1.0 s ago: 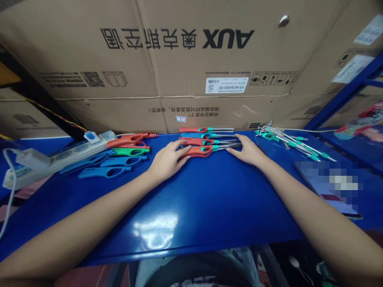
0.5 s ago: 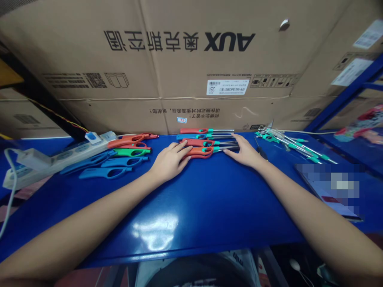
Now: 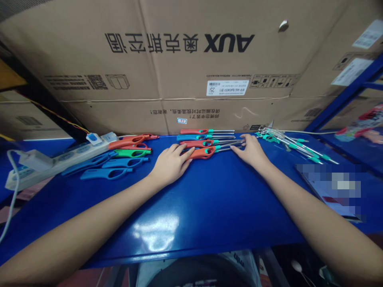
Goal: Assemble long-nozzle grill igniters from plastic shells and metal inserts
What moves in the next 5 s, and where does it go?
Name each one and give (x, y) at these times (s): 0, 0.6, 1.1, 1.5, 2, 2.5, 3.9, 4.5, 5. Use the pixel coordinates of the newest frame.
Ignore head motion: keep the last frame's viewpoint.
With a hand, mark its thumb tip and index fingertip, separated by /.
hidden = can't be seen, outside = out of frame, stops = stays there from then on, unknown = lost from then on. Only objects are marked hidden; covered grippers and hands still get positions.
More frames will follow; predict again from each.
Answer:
orange plastic shell half: (129, 142) (129, 142) (129, 142) (129, 142) (129, 142) (129, 142) (155, 134) (199, 177) (200, 176)
orange plastic shell half: hidden hidden hidden hidden hidden hidden (156, 136) (200, 180) (200, 179)
left hand: (191, 160)/(194, 149) (189, 157)/(192, 148) (187, 156)/(191, 148) (188, 156)/(190, 148) (188, 157)/(189, 149) (187, 156)/(189, 150) (155, 140)/(153, 142) (195, 188)/(198, 172) (193, 182)/(196, 170)
right hand: (231, 146)/(238, 137) (227, 149)/(231, 137) (228, 148)/(231, 138) (227, 150)/(230, 136) (227, 150)/(227, 148) (227, 152)/(227, 151) (223, 152)/(220, 146) (212, 187)/(215, 184) (214, 185)/(218, 179)

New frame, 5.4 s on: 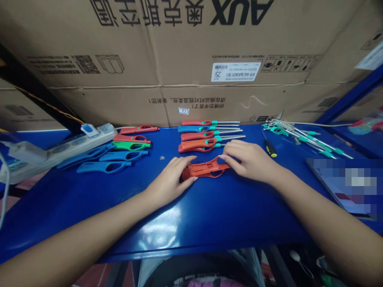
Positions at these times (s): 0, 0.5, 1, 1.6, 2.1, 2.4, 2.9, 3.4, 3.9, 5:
orange plastic shell half: (205, 168) (212, 190) (208, 184) (209, 180) (209, 179) (208, 179) (206, 178) stops
orange plastic shell half: (199, 173) (203, 169) (204, 168) (204, 164) stops
metal nozzle insert with teal collar and wires: hidden hidden hidden hidden hidden hidden (286, 119) (280, 127) (275, 134) (270, 133)
left hand: (195, 177)/(197, 159) (197, 174)/(197, 161) (201, 191)/(201, 184) (197, 187)/(200, 179) (196, 185)/(200, 180) (193, 185)/(198, 180) stops
right hand: (222, 158)/(227, 164) (220, 178)/(233, 179) (224, 177)/(220, 175) unknown

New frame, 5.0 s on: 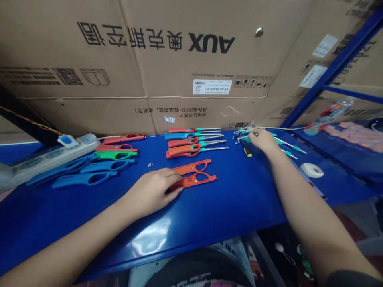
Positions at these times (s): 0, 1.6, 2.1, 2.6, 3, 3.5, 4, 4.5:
metal nozzle insert with teal collar and wires: (246, 137) (241, 132) (243, 131) (243, 131) (241, 133) (215, 136) (203, 178) (195, 184)
right hand: (251, 133)/(250, 136) (247, 130)/(244, 132) (248, 131)/(245, 133) (242, 136)/(244, 134) (240, 136)/(239, 136) (231, 135)/(230, 140) (197, 181)/(198, 183) (197, 188)/(196, 189)

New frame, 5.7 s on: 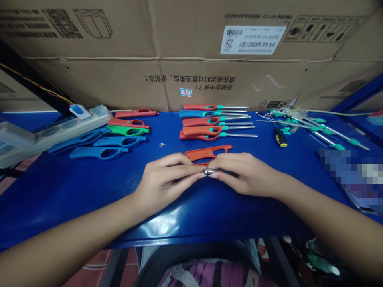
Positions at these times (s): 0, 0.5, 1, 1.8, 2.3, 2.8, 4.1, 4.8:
metal nozzle insert with teal collar and wires: (212, 171) (214, 173) (217, 162) (234, 170) (235, 169) (230, 168) (233, 165) (230, 165)
left hand: (200, 176)/(209, 172) (204, 181)/(212, 174) (201, 180)/(214, 162) (201, 171)/(208, 165) (201, 174)/(207, 173) (196, 169)/(203, 165) stops
right hand: (213, 176)/(207, 175) (212, 180)/(221, 182) (222, 165)/(207, 162) (234, 171)/(225, 177) (234, 172)/(225, 173) (228, 170)/(221, 172) (233, 167)/(231, 167) (232, 164)/(228, 168)

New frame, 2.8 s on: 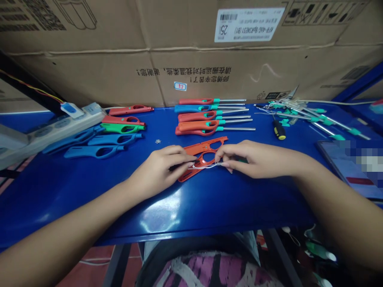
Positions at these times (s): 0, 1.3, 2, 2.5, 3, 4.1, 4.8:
left hand: (192, 165)/(199, 161) (195, 163)/(204, 163) (193, 163)/(201, 163) (194, 162)/(200, 160) (196, 167)/(200, 160) (190, 160)/(193, 161) (187, 173)/(190, 168)
right hand: (224, 165)/(217, 167) (230, 161)/(228, 161) (228, 159)/(225, 163) (229, 160)/(233, 168) stops

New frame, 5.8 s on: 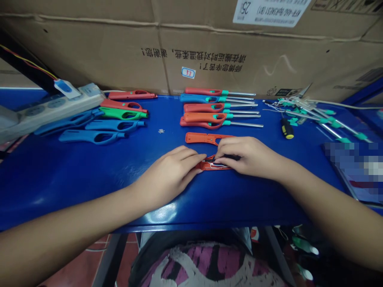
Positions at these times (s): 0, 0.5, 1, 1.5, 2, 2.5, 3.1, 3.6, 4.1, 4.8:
metal nozzle insert with teal collar and wires: (223, 165) (226, 163) (231, 163) (228, 164) stops
left hand: (202, 169)/(209, 158) (202, 173)/(211, 163) (196, 171)/(215, 165) (196, 172)/(215, 166) (197, 172)/(214, 166) (197, 171)/(214, 167) (198, 171)/(214, 166) (198, 171)/(214, 167) (198, 171)/(214, 167) (195, 173)/(213, 167)
right hand: (219, 160)/(218, 163) (227, 161)/(221, 163) (226, 169)/(221, 167) (220, 168)/(220, 166) (221, 169)/(220, 166) (218, 170)/(222, 165) (224, 167)/(225, 165) (222, 165)/(225, 163) (230, 163)/(222, 164) (222, 166)/(221, 166)

